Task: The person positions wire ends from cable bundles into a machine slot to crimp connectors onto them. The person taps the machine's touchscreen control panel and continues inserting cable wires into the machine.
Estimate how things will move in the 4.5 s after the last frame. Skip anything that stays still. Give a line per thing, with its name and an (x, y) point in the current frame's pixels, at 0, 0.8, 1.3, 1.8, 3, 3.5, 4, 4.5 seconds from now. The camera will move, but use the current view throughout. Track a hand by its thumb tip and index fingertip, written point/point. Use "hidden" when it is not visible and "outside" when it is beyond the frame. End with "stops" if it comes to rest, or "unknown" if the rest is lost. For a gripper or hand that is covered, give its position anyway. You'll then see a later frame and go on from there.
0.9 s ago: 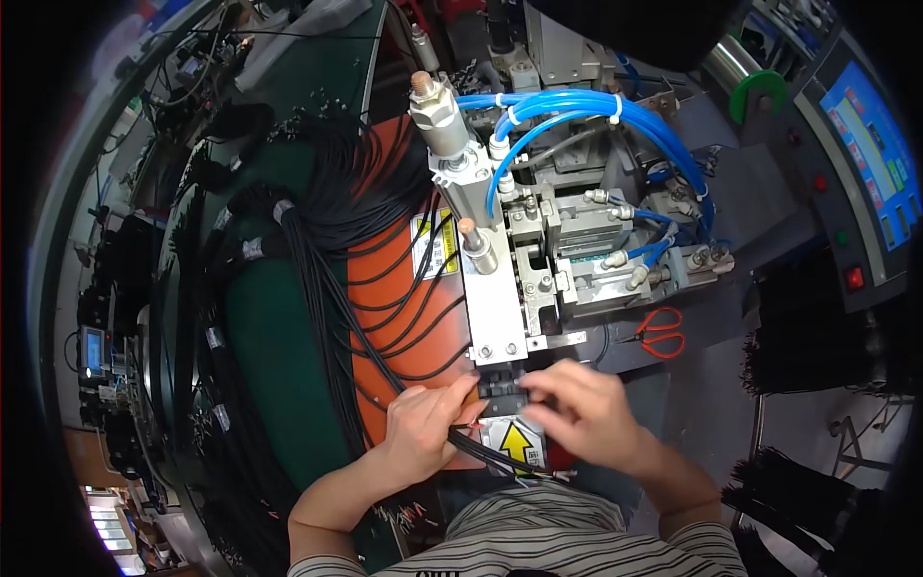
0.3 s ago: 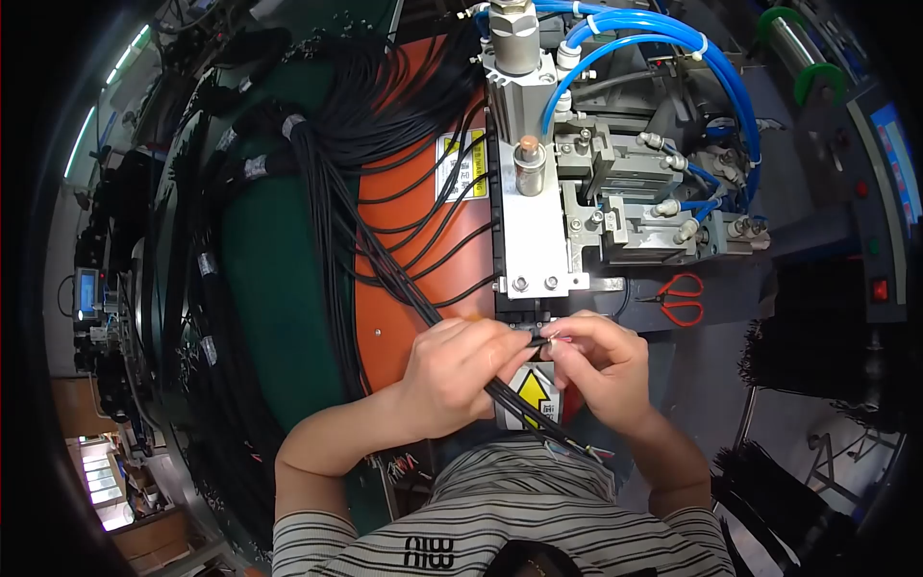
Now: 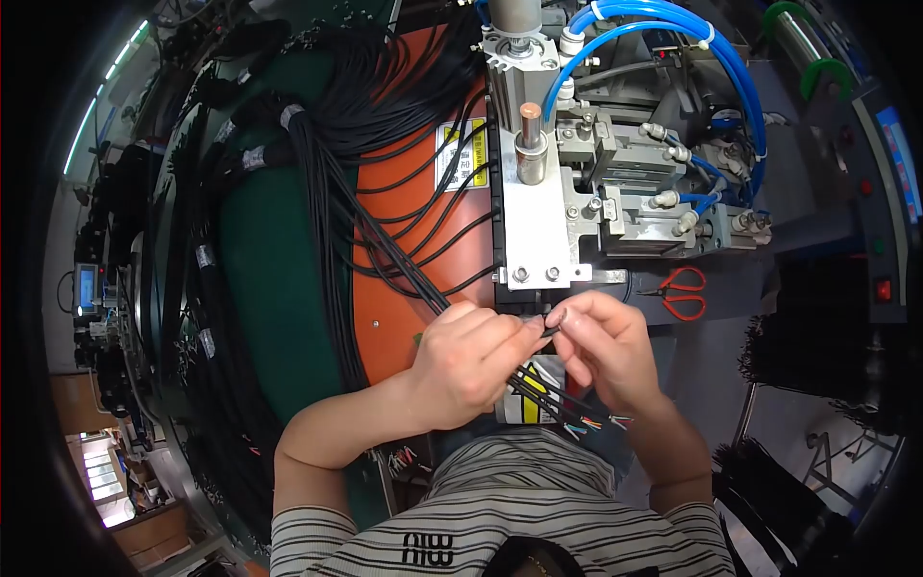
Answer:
bundle of black cables: (408, 270) (412, 277) (416, 274) (417, 275) (412, 280) (416, 280) (411, 277) (383, 265)
black cable with colored wire ends: (545, 332) (548, 334) (550, 334) (554, 339) (550, 316) (556, 316) (549, 312) (489, 306)
left hand: (528, 347)/(535, 327) (535, 339)/(538, 329) (540, 347)/(538, 336) (542, 352)/(541, 341) (516, 356)/(542, 312) (526, 355)/(551, 316) (522, 357)/(551, 317) (476, 339)/(492, 311)
right hand: (561, 327)/(549, 320) (562, 336)/(556, 308) (566, 332)/(552, 318) (566, 334)/(564, 329) (564, 321)/(570, 316) (570, 320)/(576, 317) (566, 314)/(566, 306) (569, 314)/(576, 314)

